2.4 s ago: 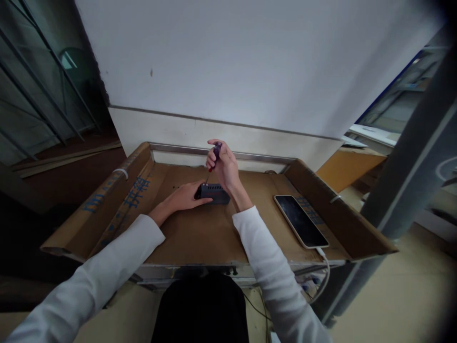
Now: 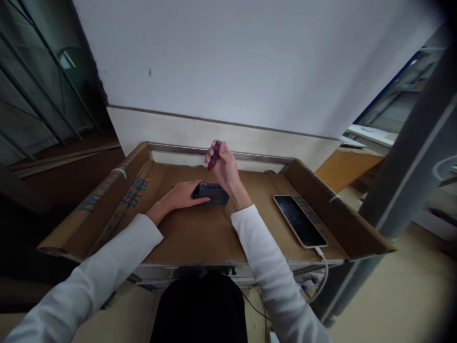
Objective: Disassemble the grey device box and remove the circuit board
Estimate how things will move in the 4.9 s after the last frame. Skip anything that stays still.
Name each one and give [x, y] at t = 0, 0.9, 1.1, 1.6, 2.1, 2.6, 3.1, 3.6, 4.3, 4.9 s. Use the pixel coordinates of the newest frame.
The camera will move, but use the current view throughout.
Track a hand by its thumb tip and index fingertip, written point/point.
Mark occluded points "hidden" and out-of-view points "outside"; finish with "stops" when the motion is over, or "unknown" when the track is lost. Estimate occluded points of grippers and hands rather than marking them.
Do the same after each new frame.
grey device box cover: [213, 193] [214, 193] [214, 193] [213, 193] [213, 193] [213, 194] [213, 194] [213, 194] [214, 192] [188, 182]
red and purple screwdriver: [211, 164] [214, 163] [215, 164] [214, 163] [215, 162] [216, 163] [231, 164] [240, 164] [245, 163] [243, 194]
left hand: [209, 199]/[203, 190] [209, 199]/[204, 189] [209, 199]/[204, 189] [209, 198]/[204, 189] [207, 194]/[202, 188] [200, 186]/[201, 184] [184, 182]/[178, 188] [186, 181]/[179, 186] [205, 200]/[203, 190] [180, 165]/[189, 171]
right hand: [223, 138]/[215, 146] [223, 139]/[219, 149] [229, 139]/[220, 150] [227, 137]/[220, 149] [227, 137]/[217, 148] [235, 140]/[220, 146] [252, 140]/[242, 150] [251, 140]/[245, 149] [256, 142]/[248, 152] [251, 179]/[247, 187]

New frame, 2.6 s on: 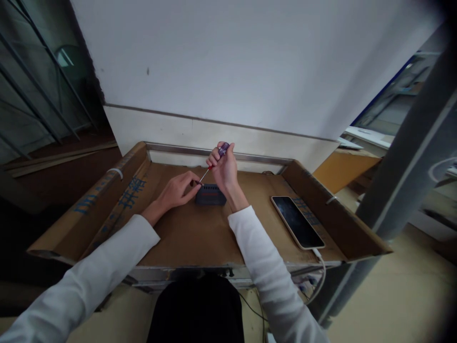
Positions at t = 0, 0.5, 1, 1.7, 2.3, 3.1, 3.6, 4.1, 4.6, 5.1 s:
grey device box cover: [210, 194] [210, 194] [210, 194] [212, 193] [185, 183] [189, 186] [189, 186] [189, 188] [197, 194] [186, 186]
red and purple screwdriver: [214, 164] [229, 165] [238, 165] [243, 163] [241, 195] [224, 201] [223, 203] [223, 203] [220, 203] [224, 202]
left hand: [198, 187]/[199, 185] [182, 182]/[176, 188] [183, 182]/[177, 186] [203, 201]/[201, 191] [178, 166]/[187, 172] [182, 169]/[184, 177] [183, 169]/[185, 177] [182, 170]/[185, 177] [194, 179]/[189, 182] [177, 170]/[179, 176]
right hand: [233, 141]/[218, 147] [250, 141]/[240, 151] [249, 141]/[243, 150] [254, 143]/[246, 153] [249, 180]/[245, 188] [232, 207]/[228, 204] [230, 208]/[227, 205] [231, 208]/[225, 203] [228, 203]/[224, 208] [230, 204]/[229, 203]

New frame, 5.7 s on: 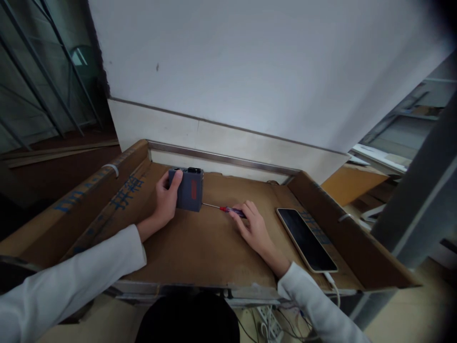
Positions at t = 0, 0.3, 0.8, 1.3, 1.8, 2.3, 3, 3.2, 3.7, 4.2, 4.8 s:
red and purple screwdriver: [226, 210] [226, 210] [224, 207] [224, 208] [224, 208] [227, 208] [223, 208] [223, 207] [224, 208] [222, 207] [233, 200]
left hand: [180, 172]/[180, 179] [182, 174]/[181, 179] [186, 174]/[182, 183] [185, 173]/[183, 180] [183, 171]/[181, 179] [185, 172]/[182, 179] [184, 171]/[182, 179] [182, 170]/[181, 177] [184, 172]/[182, 179] [186, 171]/[183, 178] [190, 172]/[188, 180]

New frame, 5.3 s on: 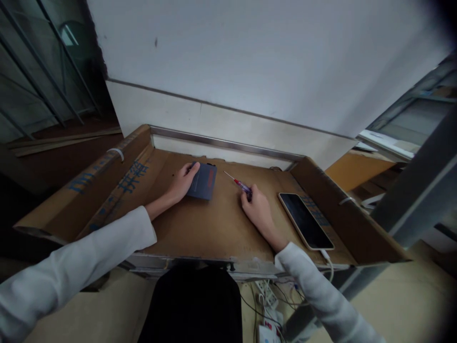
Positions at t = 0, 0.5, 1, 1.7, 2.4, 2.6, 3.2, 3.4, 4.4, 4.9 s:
grey device box cover: [202, 181] [205, 183] [211, 180] [230, 204] [206, 190] [207, 182] [208, 172] stops
red and purple screwdriver: [239, 184] [239, 186] [241, 185] [247, 187] [247, 187] [247, 187] [246, 188] [246, 188] [241, 186] [234, 183]
base tray with green circuit board: hidden hidden hidden hidden [258, 200] [248, 205] [231, 202] [229, 202] [225, 196] [224, 197]
left hand: [199, 163]/[200, 170] [205, 173]/[204, 171] [205, 177]/[204, 172] [228, 217]/[234, 184] [208, 205]/[209, 174] [210, 195]/[209, 170] [222, 204]/[225, 184] [223, 214]/[225, 191] [220, 208]/[221, 187] [220, 208]/[220, 188]
right hand: [244, 193]/[245, 194] [246, 193]/[249, 193] [243, 192]/[241, 192] [226, 193]/[225, 190] [266, 186]/[261, 196] [260, 190]/[256, 199] [254, 194]/[260, 191] [252, 193]/[254, 193] [249, 167]/[239, 176] [238, 163]/[237, 164]

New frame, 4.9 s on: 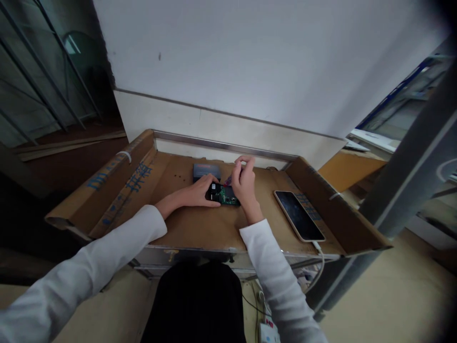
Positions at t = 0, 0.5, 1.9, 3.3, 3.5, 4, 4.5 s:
red and purple screwdriver: [231, 178] [225, 179] [222, 170] stops
right hand: [236, 163]/[235, 164] [227, 163]/[233, 165] [224, 155]/[220, 160] [230, 148]/[223, 155] [225, 152]/[227, 157] [224, 153]/[228, 157] [227, 149]/[226, 155]

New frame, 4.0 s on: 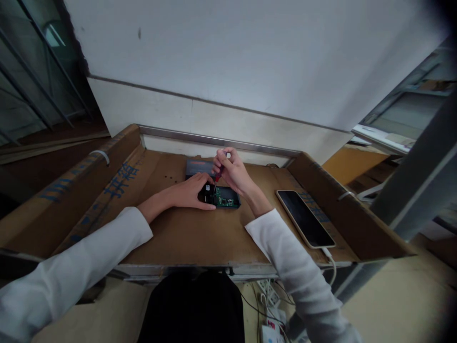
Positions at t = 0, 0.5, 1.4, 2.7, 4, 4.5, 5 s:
right hand: [219, 150]/[224, 154] [222, 145]/[222, 153] [225, 144]/[217, 153] [226, 143]/[216, 158] [234, 140]/[222, 154] [220, 148]/[219, 155] [217, 154]/[212, 156]

